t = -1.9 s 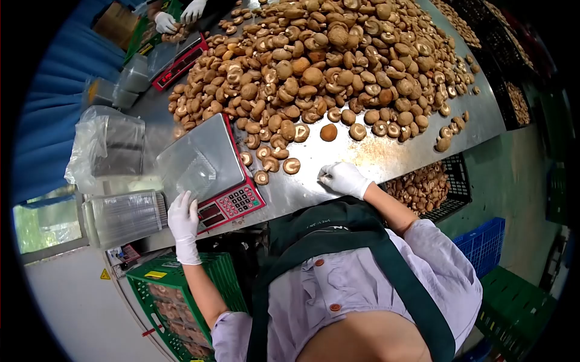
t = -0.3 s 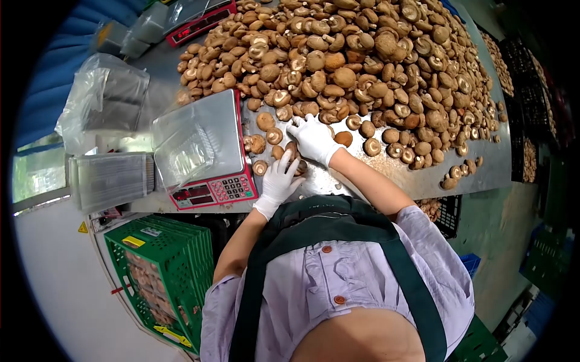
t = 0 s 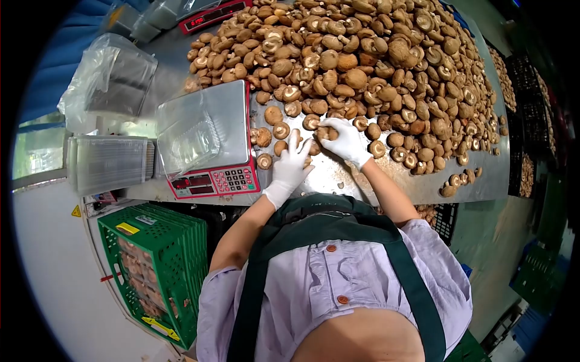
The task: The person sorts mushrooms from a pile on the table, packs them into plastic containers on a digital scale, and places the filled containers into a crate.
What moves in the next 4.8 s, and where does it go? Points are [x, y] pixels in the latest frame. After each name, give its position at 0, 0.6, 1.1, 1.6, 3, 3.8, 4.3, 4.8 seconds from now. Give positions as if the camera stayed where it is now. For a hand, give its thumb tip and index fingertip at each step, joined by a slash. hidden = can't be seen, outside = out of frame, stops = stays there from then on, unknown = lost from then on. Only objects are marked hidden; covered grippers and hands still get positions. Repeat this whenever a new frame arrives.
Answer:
handful of brown mushrooms: [297, 146] [300, 157] [231, 152] [190, 146] [183, 149] stops
small handful of brown mushrooms: [326, 133] [342, 153] [283, 138] [198, 128] [204, 134] stops
handful of shiitake mushrooms: hidden hidden hidden hidden [301, 149] [280, 149] [284, 167] [279, 162]
left hand: [313, 167]/[310, 141] [294, 149]/[305, 142] [202, 153]/[219, 130] [193, 151]/[175, 128] [307, 154]/[312, 144] [270, 143]/[287, 141] [281, 149]/[289, 149] [265, 141]/[290, 144]
right hand: [324, 139]/[322, 125] [351, 156]/[341, 137] [284, 142]/[268, 118] [194, 162]/[184, 135] [321, 167]/[326, 153] [310, 117]/[311, 106] [329, 153]/[337, 141] [304, 136]/[312, 113]

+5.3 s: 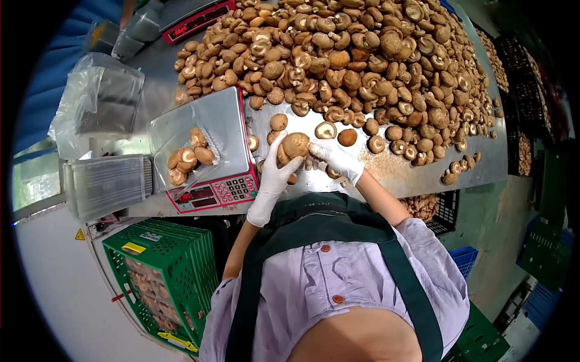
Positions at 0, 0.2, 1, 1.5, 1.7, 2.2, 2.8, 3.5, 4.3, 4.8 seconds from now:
handful of shiitake mushrooms: [286, 156] [285, 157] [283, 176] [200, 179] [151, 167] [180, 172] [190, 162] stops
round brown mushroom: [296, 145] [297, 146] [289, 153] [279, 138] [251, 140] [184, 146] [195, 134] stops
left hand: [300, 157]/[289, 135] [301, 158]/[289, 138] [270, 154]/[291, 160] [176, 171]/[190, 156] [138, 164]/[137, 151] [148, 166]/[147, 157] [141, 171]/[139, 163] [185, 148]/[180, 132] [181, 163]/[170, 149] [179, 163]/[167, 148]
right hand: [309, 146]/[301, 154] [310, 146]/[303, 143] [285, 164]/[283, 135] [292, 124]/[270, 133] [258, 123]/[244, 135] [183, 157]/[175, 129] [292, 133]/[292, 124] [316, 129]/[318, 123] [279, 76]/[270, 64] [264, 57]/[268, 44]

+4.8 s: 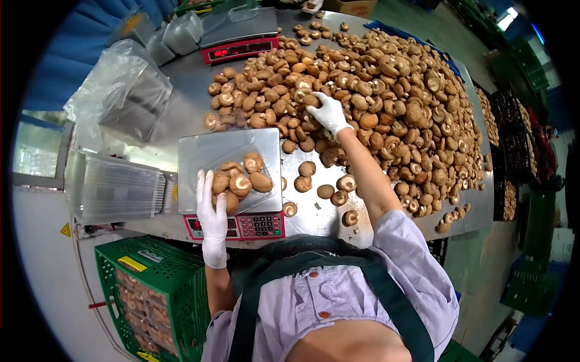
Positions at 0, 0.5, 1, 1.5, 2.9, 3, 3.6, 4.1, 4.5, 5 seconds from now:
large tan mushroom: [310, 100] [260, 145] [241, 163] [238, 164] [252, 166] [249, 164] [246, 161] [246, 161] [246, 151] [346, 174]
left hand: [222, 191]/[209, 173] [203, 190]/[199, 178] [179, 183]/[172, 174] [241, 171]/[238, 152] [222, 158]/[220, 143] [223, 158]/[221, 143] [223, 158]/[220, 141] [229, 163]/[222, 146] [222, 165]/[214, 147] [254, 175]/[251, 156]
right hand: [310, 107]/[313, 94] [261, 149]/[257, 136] [287, 139]/[284, 124] [261, 162]/[249, 153] [254, 152]/[257, 143] [256, 153]/[258, 143] [267, 147]/[259, 132] [265, 158]/[263, 149] [258, 149]/[258, 148] [349, 163]/[345, 179]

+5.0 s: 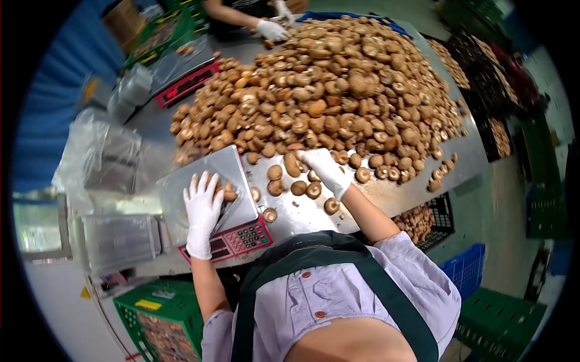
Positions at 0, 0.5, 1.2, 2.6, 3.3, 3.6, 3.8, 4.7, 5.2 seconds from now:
clear plastic clamshell container: [205, 188] [205, 188] [205, 188] [205, 188] [205, 188] [205, 188] [205, 188] [209, 197] [220, 191]
large tan mushroom: [292, 164] [440, 184] [440, 177] hidden hidden hidden hidden hidden hidden
large round brown mushroom: hidden hidden [360, 80] [209, 187] [209, 187] [209, 187] [209, 187] [209, 187] hidden
left hand: [221, 193]/[214, 177] [223, 189]/[219, 173] [185, 236]/[179, 227] [152, 195]/[153, 191] [144, 211]/[147, 204] [143, 212]/[145, 205] [142, 209]/[145, 202] [164, 209]/[164, 196] [203, 234]/[203, 231]
right hand: [299, 154]/[302, 170] [428, 187]/[434, 195] [362, 86]/[364, 74] [240, 166]/[235, 155] [268, 160]/[263, 155] [279, 158]/[274, 155] [278, 158]/[274, 155] [256, 159]/[252, 155] [245, 187]/[243, 185]

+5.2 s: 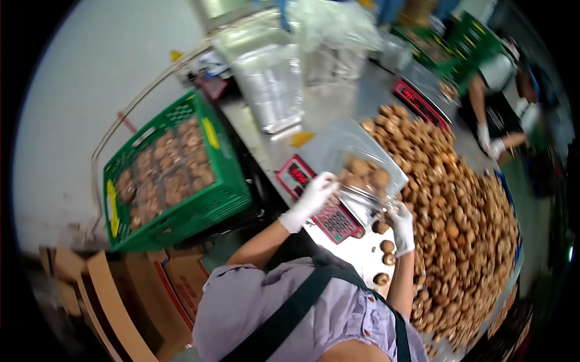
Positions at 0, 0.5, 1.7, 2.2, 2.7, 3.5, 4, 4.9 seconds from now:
clear plastic clamshell container: [364, 181] [333, 209] hidden hidden hidden hidden hidden hidden
clear plastic clamshell container: hidden hidden hidden hidden [276, 82] [353, 166] [350, 153] [350, 153]
left hand: [337, 184]/[336, 182] [304, 202]/[298, 180] [116, 215]/[117, 215] [187, 99]/[186, 86] [254, 56]/[252, 57] [335, 166]/[353, 164] [377, 249]/[390, 241] [395, 272]/[410, 259]
right hand: [389, 207]/[387, 203] [365, 214]/[366, 208] [294, 216]/[294, 213] [317, 227]/[317, 224] [347, 257]/[347, 255] [377, 289]/[374, 287] [378, 294]/[387, 290] [400, 275]/[408, 269]

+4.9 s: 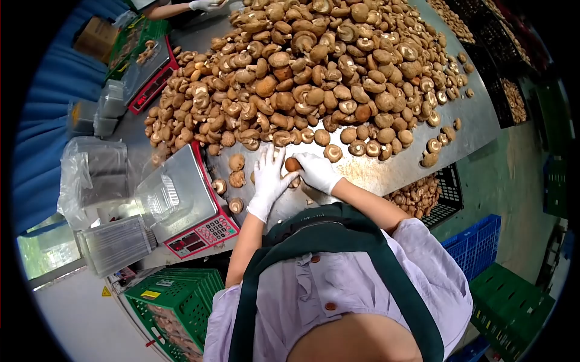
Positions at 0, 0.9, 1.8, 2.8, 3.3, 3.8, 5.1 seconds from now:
bunch of small brown mushrooms: hidden hidden hidden [304, 170] [310, 173] [360, 178] hidden
left hand: [294, 174]/[283, 152] [279, 165]/[274, 151] [272, 175]/[264, 156] [291, 181]/[279, 168] [246, 171]/[229, 155] [352, 188]/[349, 161] [248, 177]/[252, 171]
right hand: [298, 170]/[296, 157] [309, 151]/[308, 131] [288, 164]/[278, 153] [312, 150]/[292, 160] [315, 154]/[296, 161] [375, 169]/[357, 165] [331, 175]/[324, 165]

